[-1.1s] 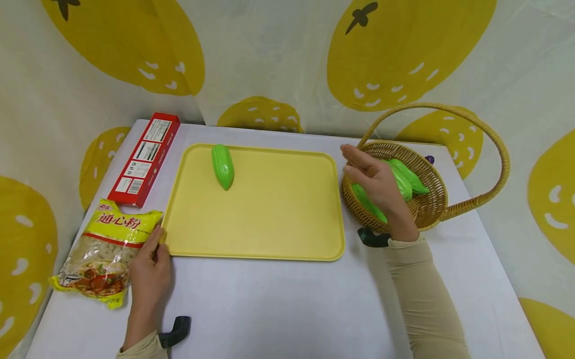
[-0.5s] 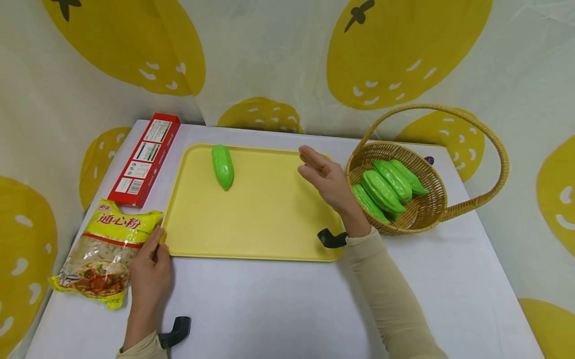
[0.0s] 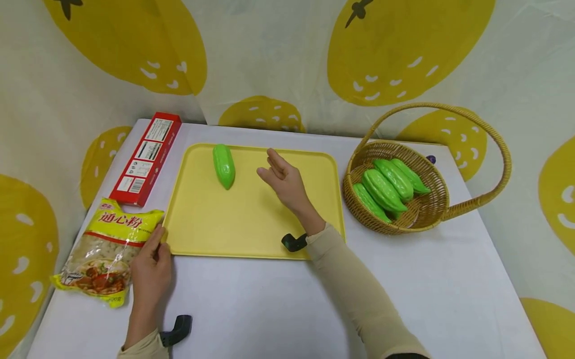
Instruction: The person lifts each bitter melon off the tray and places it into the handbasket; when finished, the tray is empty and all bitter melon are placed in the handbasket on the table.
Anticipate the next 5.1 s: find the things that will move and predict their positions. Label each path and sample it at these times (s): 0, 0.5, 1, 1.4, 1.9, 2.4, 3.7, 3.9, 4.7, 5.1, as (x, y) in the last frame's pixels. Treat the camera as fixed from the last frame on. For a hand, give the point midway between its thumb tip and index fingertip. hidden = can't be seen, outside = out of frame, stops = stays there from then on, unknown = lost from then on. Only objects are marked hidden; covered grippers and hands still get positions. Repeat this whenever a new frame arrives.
green bitter melon: (224, 166) (224, 166) (224, 166) (222, 164) (225, 164) (232, 164) (331, 162) (350, 164) (409, 155) (410, 162)
right hand: (271, 159) (245, 160) (230, 157) (223, 157) (227, 158) (235, 158) (341, 158) (361, 161) (422, 149) (426, 151)

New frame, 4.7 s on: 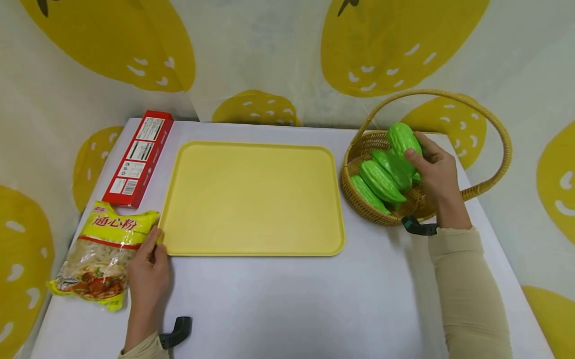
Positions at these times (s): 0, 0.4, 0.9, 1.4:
green bitter melon: (406, 149) (407, 155) (403, 159) (402, 160)

